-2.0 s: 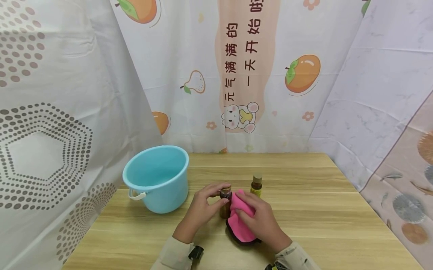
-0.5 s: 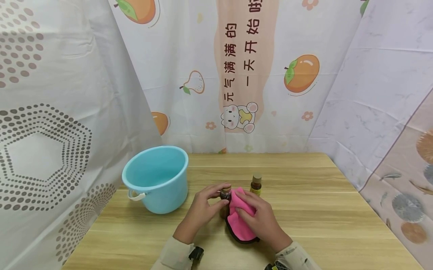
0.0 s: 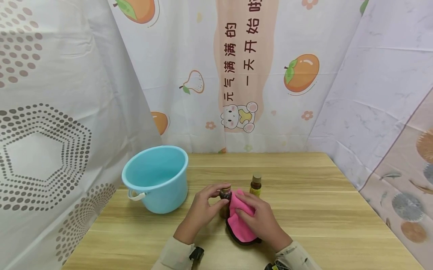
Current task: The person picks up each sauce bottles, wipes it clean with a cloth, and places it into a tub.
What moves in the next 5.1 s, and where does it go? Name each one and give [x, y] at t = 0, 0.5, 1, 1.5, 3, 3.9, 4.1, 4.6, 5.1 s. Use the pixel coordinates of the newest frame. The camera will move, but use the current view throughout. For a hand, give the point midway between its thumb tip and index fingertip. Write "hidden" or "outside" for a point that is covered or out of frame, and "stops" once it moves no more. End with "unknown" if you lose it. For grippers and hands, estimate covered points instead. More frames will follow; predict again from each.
brown sauce bottle with dark neck label: [225, 204] [225, 204] [224, 203] [220, 197] [180, 145] [166, 141] [168, 146] [171, 157] [170, 165]
left hand: [227, 195] [228, 195] [225, 190] [220, 186] [175, 128] [161, 126] [164, 133] [167, 146] [167, 154]

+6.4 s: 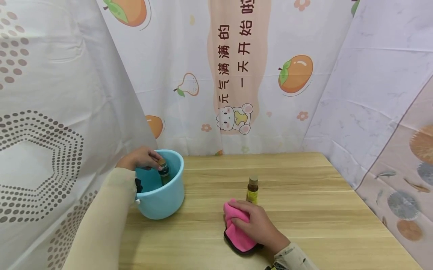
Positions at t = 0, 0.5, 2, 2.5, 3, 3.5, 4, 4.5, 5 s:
small sauce bottle with yellow label: [252, 193] [252, 193] [252, 193] [252, 194] [244, 198] [236, 205] [232, 205] stops
pink cloth with dark backing: [239, 227] [241, 227] [277, 203] [277, 194] [269, 200] [254, 213] [249, 216] stops
left hand: [159, 166] [158, 164] [249, 176] [261, 182] [250, 187] [239, 194] [234, 195] stops
right hand: [228, 213] [229, 214] [280, 192] [283, 182] [267, 184] [245, 197] [239, 200] [239, 200] [239, 204]

